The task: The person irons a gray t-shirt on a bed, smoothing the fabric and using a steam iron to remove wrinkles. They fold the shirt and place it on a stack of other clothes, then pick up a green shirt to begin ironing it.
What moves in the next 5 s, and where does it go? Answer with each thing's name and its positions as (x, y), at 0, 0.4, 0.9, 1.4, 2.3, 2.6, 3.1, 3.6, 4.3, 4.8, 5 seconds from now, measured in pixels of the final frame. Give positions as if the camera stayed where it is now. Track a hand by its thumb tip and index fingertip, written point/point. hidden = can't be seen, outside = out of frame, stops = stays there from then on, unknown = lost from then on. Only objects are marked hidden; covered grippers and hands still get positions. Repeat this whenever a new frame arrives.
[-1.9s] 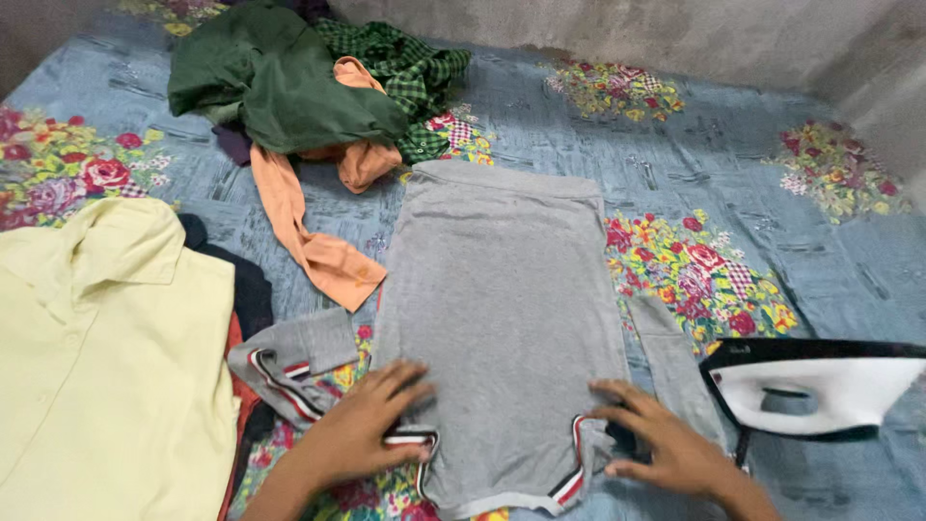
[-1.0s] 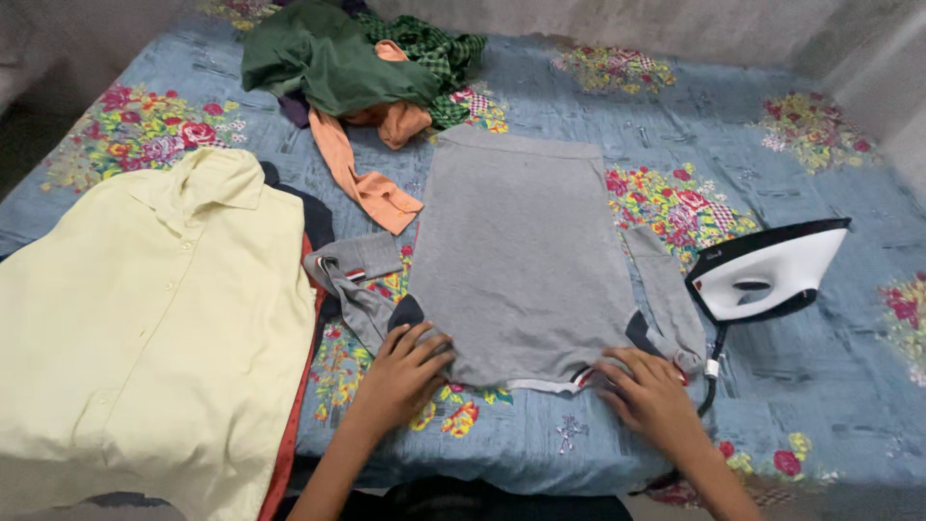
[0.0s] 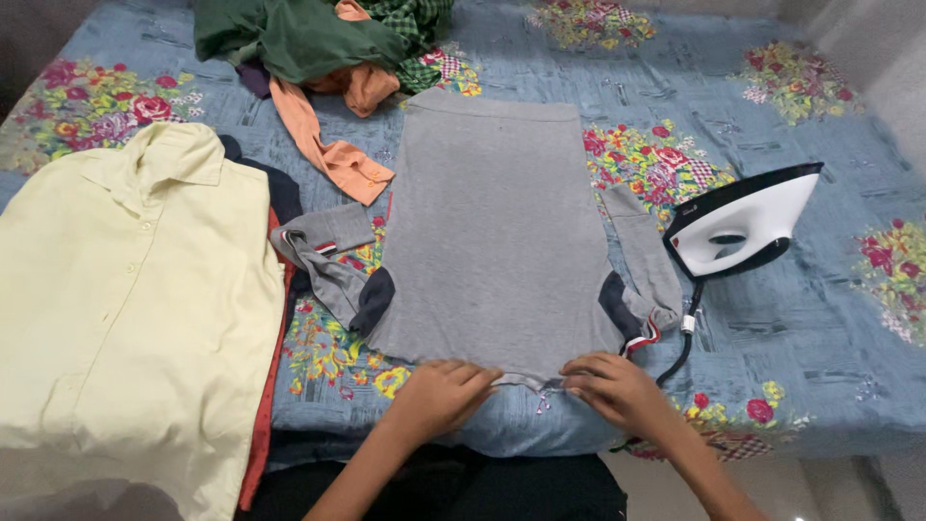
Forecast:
gray long-sleeved t-shirt: (489, 243) (482, 237) (482, 237) (482, 237) (482, 237) (482, 237) (482, 237) (482, 237) (482, 237) (515, 213) (514, 209)
black and white iron: (738, 224) (738, 224) (738, 224) (718, 256) (610, 219) (589, 217) (592, 168) (581, 129) (500, 123) (494, 96) (494, 90)
left hand: (486, 397)/(492, 377) (571, 350)/(566, 305) (613, 335)/(609, 292) (607, 332)/(597, 288) (544, 304)/(535, 267) (540, 234)/(533, 198) (537, 225)/(526, 195) (535, 184)/(530, 151) (435, 147)/(417, 116) (442, 94)/(415, 98) (433, 92)/(420, 94)
right hand: (577, 397)/(570, 386) (602, 340)/(603, 308) (707, 286)/(771, 274) (727, 284)/(734, 284) (606, 202)/(616, 171) (589, 201)/(595, 164) (592, 148)/(598, 117) (582, 109)/(595, 79) (496, 109)/(498, 75) (492, 84)/(498, 52) (490, 80)/(497, 49)

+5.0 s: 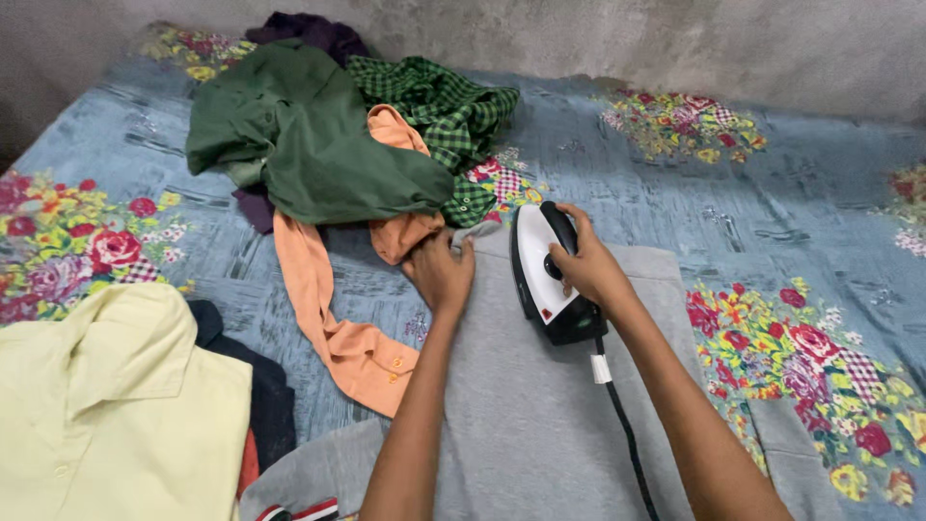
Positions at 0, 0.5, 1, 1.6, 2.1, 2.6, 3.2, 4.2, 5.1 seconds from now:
gray long-sleeved t-shirt: (564, 412) (540, 441) stops
black and white iron: (556, 271) (546, 286) (485, 246) (520, 376) (497, 309) (478, 350) (510, 468) (480, 459) outside
left hand: (470, 240)/(452, 236) (472, 309)/(458, 262) (453, 306)/(436, 270) (442, 367)/(430, 326) (444, 358)/(431, 320) (444, 419)/(419, 370) (415, 401)/(413, 360) (408, 460)/(404, 417) outside/(398, 508)
right hand: (550, 250)/(562, 206) (540, 267)/(557, 219) (480, 223)/(486, 183) (510, 358)/(510, 298) (485, 289)/(486, 245) (474, 322)/(478, 268) (504, 445)/(506, 381) (476, 438)/(478, 377) (455, 513)/(460, 439)

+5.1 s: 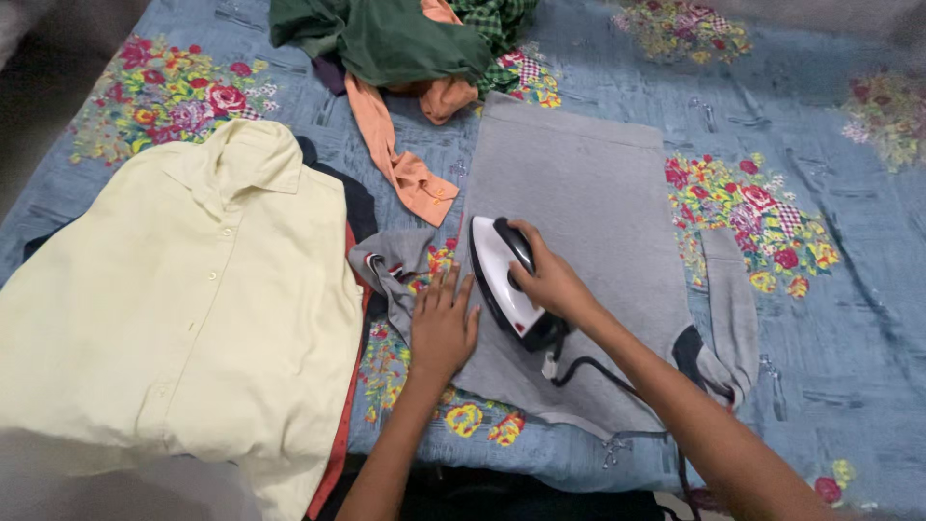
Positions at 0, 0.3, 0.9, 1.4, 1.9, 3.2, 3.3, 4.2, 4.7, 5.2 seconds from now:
black and white iron: (515, 282) (520, 290) (508, 298) (571, 402) (552, 384) (650, 306) (652, 276) (650, 207) (668, 180) (615, 179)
left hand: (477, 311)/(468, 276) (472, 302)/(466, 270) (462, 308)/(454, 279) (451, 307)/(440, 281) (462, 302)/(447, 270) (583, 341)/(586, 299) (586, 344)/(588, 302) (596, 265)/(595, 230) (604, 195)/(600, 165) (536, 173)/(522, 142)
right hand: (511, 265)/(516, 221) (515, 274)/(516, 231) (505, 285)/(506, 241) (571, 401)/(564, 345) (549, 377)/(540, 324) (657, 297)/(672, 259) (656, 252)/(673, 213) (654, 187)/(672, 155) (674, 164)/(690, 137) (613, 159)/(618, 128)

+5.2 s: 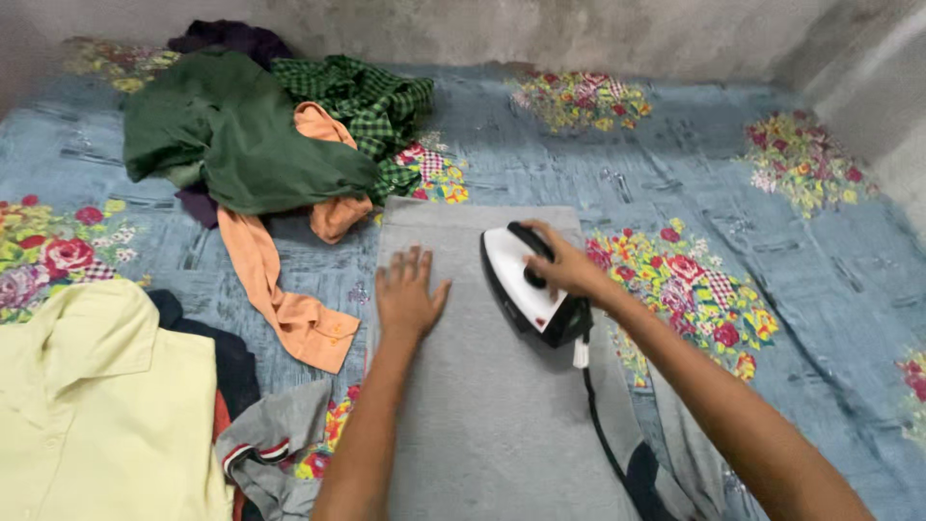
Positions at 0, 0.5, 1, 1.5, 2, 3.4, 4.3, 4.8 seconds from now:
gray long-sleeved t-shirt: (492, 384) (492, 384) (492, 384) (492, 384) (490, 403) (491, 389) stops
black and white iron: (532, 282) (469, 230) (440, 240) (476, 353) (440, 470) outside (592, 430) (622, 462)
left hand: (447, 282)/(425, 249) (424, 278)/(406, 246) (407, 275)/(384, 251) (353, 464)/(337, 431) (266, 514)/(253, 466) outside/(458, 493) outside/(522, 493) outside/(549, 480)
right hand: (526, 262)/(525, 224) (460, 208)/(464, 172) (429, 218)/(430, 183) (468, 343)/(458, 291) (429, 456)/(427, 397) (531, 512)/(533, 443) (587, 414)/(590, 362) (619, 439)/(626, 385)

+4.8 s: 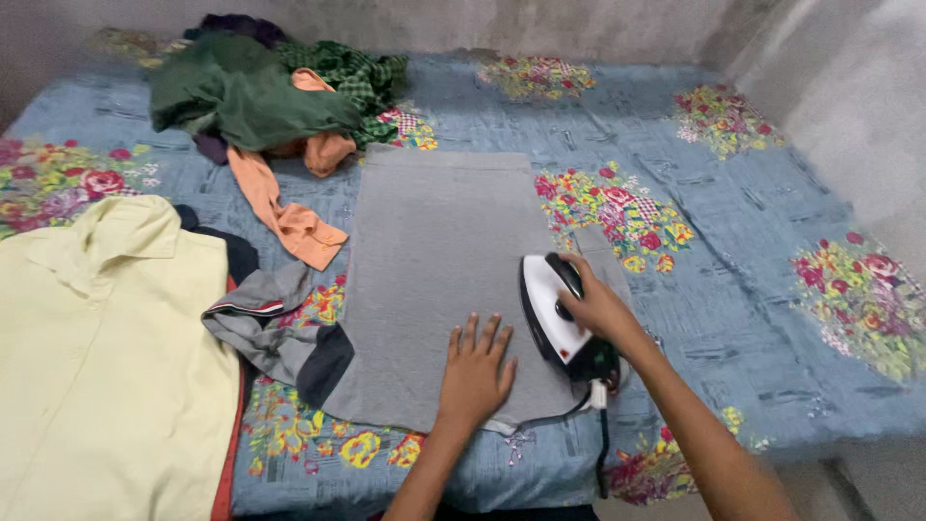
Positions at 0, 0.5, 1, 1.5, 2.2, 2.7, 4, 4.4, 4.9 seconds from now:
black and white iron: (566, 316) (553, 242) (528, 159) (463, 183) (414, 168) (434, 194) (420, 210) (435, 297) (425, 270)
left hand: (513, 363)/(507, 327) (501, 249)/(492, 220) (492, 229)/(480, 203) (377, 209)/(363, 185) (382, 204)/(374, 186) (375, 209)/(367, 191) (405, 262)/(394, 235) (395, 322)/(377, 286) (391, 326)/(376, 296)
right hand: (561, 296)/(567, 257) (546, 229)/(550, 198) (522, 148)/(527, 124) (453, 172)/(453, 143) (405, 153)/(405, 127) (428, 181)/(424, 153) (409, 191)/(413, 161) (431, 288)/(427, 248) (415, 259)/(409, 220)

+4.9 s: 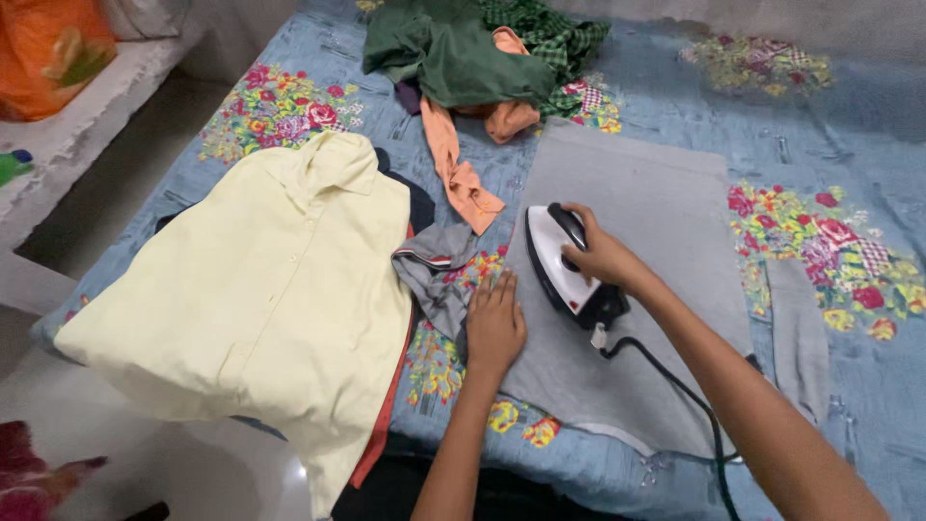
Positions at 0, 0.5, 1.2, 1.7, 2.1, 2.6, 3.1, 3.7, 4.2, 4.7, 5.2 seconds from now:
gray long-sleeved t-shirt: (625, 289) (625, 289) (625, 289) (625, 289) (625, 289) (587, 281) (573, 280) (593, 297) (599, 289) (590, 291) (604, 288)
black and white iron: (572, 265) (690, 485) outside stops
left hand: (516, 308)/(509, 275) (542, 333)/(540, 295) (724, 407)/(727, 368) (731, 406)/(733, 368) (725, 401)/(724, 360) (695, 347)/(690, 323) (655, 315)/(644, 293) (608, 223)/(600, 231) (597, 244)/(569, 220) (561, 195)/(554, 189) (574, 184)/(563, 171)
right hand: (560, 249)/(564, 207) (679, 473)/(685, 475) (882, 406)/(906, 406) outside (738, 327)/(774, 308) (784, 247)/(769, 233) (715, 337)/(715, 324) (725, 378)/(732, 352) (696, 344)/(706, 324) (694, 313)/(695, 303) (700, 308)/(699, 315)

